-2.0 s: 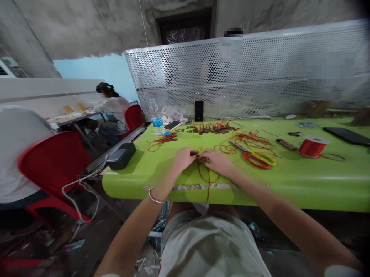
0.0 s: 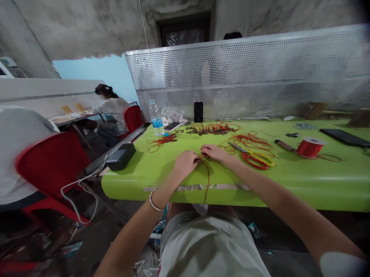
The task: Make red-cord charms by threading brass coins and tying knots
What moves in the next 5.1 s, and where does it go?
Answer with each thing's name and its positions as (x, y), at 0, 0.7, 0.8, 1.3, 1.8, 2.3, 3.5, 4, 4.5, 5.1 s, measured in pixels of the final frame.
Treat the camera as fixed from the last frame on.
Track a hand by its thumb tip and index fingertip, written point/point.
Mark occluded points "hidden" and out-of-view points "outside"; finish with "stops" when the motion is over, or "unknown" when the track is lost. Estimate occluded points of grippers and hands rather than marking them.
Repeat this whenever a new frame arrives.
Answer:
brass coin charm on red cord: (201, 158) (203, 156) (204, 156) (202, 159) (204, 158) (200, 159) (201, 162) (201, 164) (203, 163) (204, 164)
left hand: (199, 160)/(199, 162) (202, 160)/(197, 161) (202, 161)/(197, 161) (201, 167)/(206, 167) (204, 168)/(205, 168) (196, 154)/(198, 155) (200, 157)/(202, 157) (202, 166)/(202, 163) (202, 169)/(203, 170) (202, 164)/(203, 163)
right hand: (202, 151)/(202, 156) (205, 160)/(200, 157) (206, 159)/(201, 157) (208, 159)/(203, 160) (209, 160)/(203, 161) (209, 161)/(202, 162) (208, 167)/(203, 169) (209, 168)/(201, 165) (209, 167)/(203, 165) (211, 169)/(205, 171)

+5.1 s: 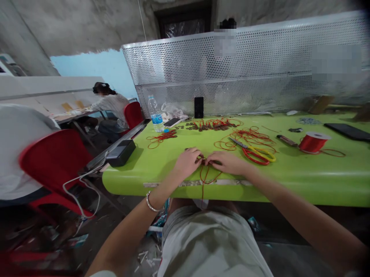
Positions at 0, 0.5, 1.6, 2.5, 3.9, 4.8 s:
left hand: (202, 160)/(203, 159) (200, 172)/(201, 167) (204, 177)/(203, 169) (201, 177)/(202, 169) (201, 176)/(200, 175) (202, 166)/(202, 168)
right hand: (211, 165)/(205, 167) (209, 165)/(207, 165) (214, 161)/(209, 165) (214, 166)/(202, 164) (213, 173)/(205, 168) (218, 180)/(207, 168)

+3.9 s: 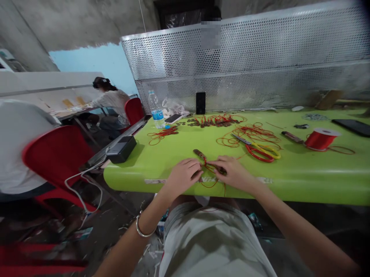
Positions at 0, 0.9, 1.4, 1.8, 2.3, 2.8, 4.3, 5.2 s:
brass coin charm on red cord: (205, 161) (206, 163) (207, 163) (207, 163) (207, 164) (207, 163) (197, 152) (198, 149)
left hand: (202, 173)/(201, 172) (203, 163)/(203, 165) (203, 167)/(207, 168) (203, 171)/(206, 172) (200, 165)/(201, 166) (200, 168)/(206, 164) (191, 152)/(195, 153) (191, 154)/(196, 152)
right hand: (215, 170)/(207, 165) (220, 177)/(209, 164) (220, 177)/(210, 166) (218, 177)/(210, 165) (218, 176)/(210, 165) (218, 176)/(211, 168) (203, 162)/(203, 156) (204, 157)/(198, 149)

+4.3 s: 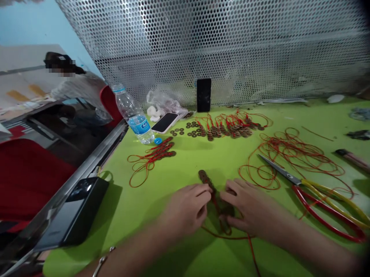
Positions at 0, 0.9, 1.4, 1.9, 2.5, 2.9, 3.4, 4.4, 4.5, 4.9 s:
left hand: (205, 205)/(212, 205) (206, 210)/(214, 202) (209, 212)/(216, 204) (210, 213)/(215, 208) (211, 216)/(214, 209) (212, 216)/(214, 209) (212, 218)/(218, 208) (214, 211)/(215, 209) (216, 207)/(216, 206) (214, 208)/(215, 207)
right hand: (225, 217)/(224, 205) (229, 216)/(218, 199) (237, 220)/(225, 212) (239, 221)/(225, 216) (240, 222)/(226, 220) (238, 219)/(222, 212) (239, 219)/(226, 214) (243, 247)/(229, 241) (243, 248)/(229, 242) (243, 251)/(229, 242)

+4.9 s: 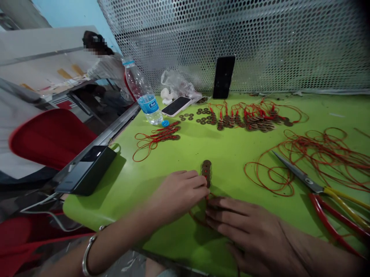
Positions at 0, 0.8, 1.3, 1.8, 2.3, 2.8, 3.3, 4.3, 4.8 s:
brass coin charm on red cord: (207, 185) (207, 186) (207, 187) (207, 185) (209, 181) (229, 187) (237, 183) (227, 182) (227, 181)
left hand: (204, 197)/(205, 196) (205, 193)/(209, 186) (199, 193)/(198, 196) (203, 202)/(205, 200) (209, 194)/(207, 194) (228, 190)/(230, 193) (240, 177)/(239, 181) (232, 165)/(232, 168) (228, 169)/(229, 169)
right hand: (224, 245)/(212, 232) (223, 237)/(215, 229) (226, 240)/(210, 227) (225, 234)/(214, 229) (232, 223)/(214, 218) (233, 192)/(231, 184) (242, 181)/(243, 179) (228, 172)/(228, 171) (229, 171)/(230, 170)

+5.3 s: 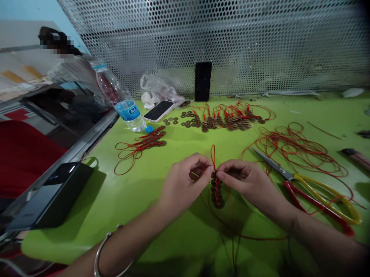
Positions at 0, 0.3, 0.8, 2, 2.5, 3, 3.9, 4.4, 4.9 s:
brass coin charm on red cord: (217, 189) (217, 187) (218, 188) hidden (227, 210) (223, 201) (216, 187) (214, 190) (213, 187)
left hand: (212, 169)/(213, 174) (213, 173)/(215, 175) (210, 177)/(211, 179) unknown

